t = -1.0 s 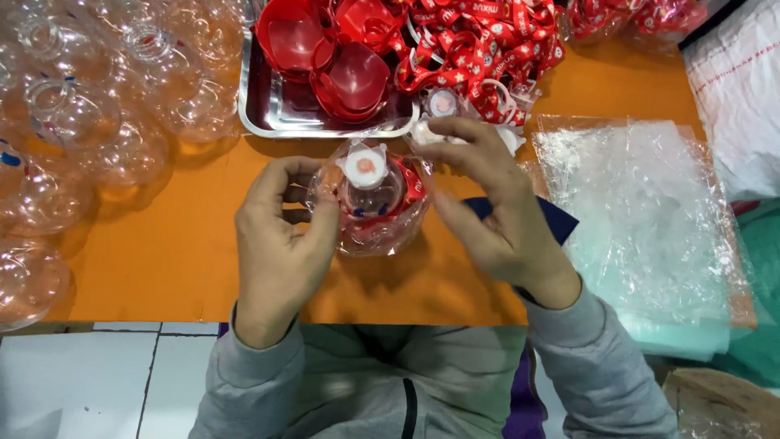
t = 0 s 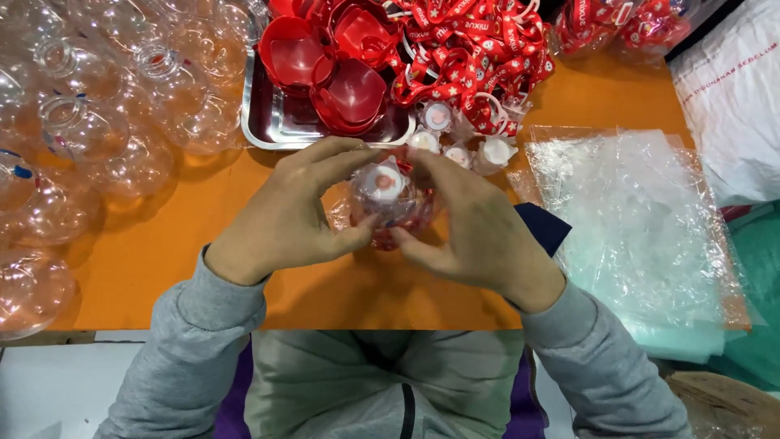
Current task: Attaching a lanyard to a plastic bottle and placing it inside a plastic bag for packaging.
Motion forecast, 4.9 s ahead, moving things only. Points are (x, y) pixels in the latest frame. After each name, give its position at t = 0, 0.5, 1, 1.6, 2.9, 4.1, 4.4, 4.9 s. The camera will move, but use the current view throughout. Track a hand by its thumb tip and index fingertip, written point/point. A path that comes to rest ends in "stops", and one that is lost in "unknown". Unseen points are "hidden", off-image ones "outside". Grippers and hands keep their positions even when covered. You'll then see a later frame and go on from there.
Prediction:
clear bottle with red lanyard in a plastic bag: (390, 202) (389, 199) (385, 199) (359, 183) (405, 215) (392, 213) (393, 224) (400, 225)
left hand: (376, 218)/(386, 152) (371, 201)/(386, 150) (360, 192)/(382, 142) (375, 235)/(328, 123) (365, 200)/(372, 130) (300, 209)/(317, 206) (365, 217)/(367, 203) (364, 203)/(369, 189)
right hand: (393, 231)/(406, 153) (396, 234)/(389, 155) (377, 188)/(377, 160) (378, 156)/(410, 161) (387, 207)/(393, 188) (439, 194)/(432, 201) (423, 210)/(441, 210) (473, 193)/(454, 187)

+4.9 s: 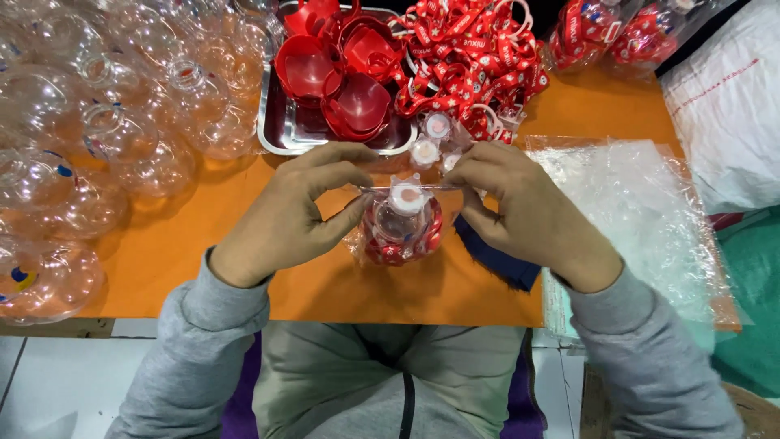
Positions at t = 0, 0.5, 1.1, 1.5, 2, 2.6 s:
clear bottle with red lanyard in a plastic bag: (401, 222) (405, 223) (404, 219) (408, 223) (408, 237) (411, 243)
left hand: (369, 201)/(374, 189) (355, 176)/(373, 177) (349, 161)/(364, 185) (353, 157)/(365, 163) (358, 192)/(374, 182) (420, 305)/(393, 206)
right hand: (466, 195)/(449, 189) (484, 181)/(468, 177) (502, 158)/(474, 193) (489, 158)/(481, 186) (457, 207)/(463, 222) (436, 217)/(442, 230)

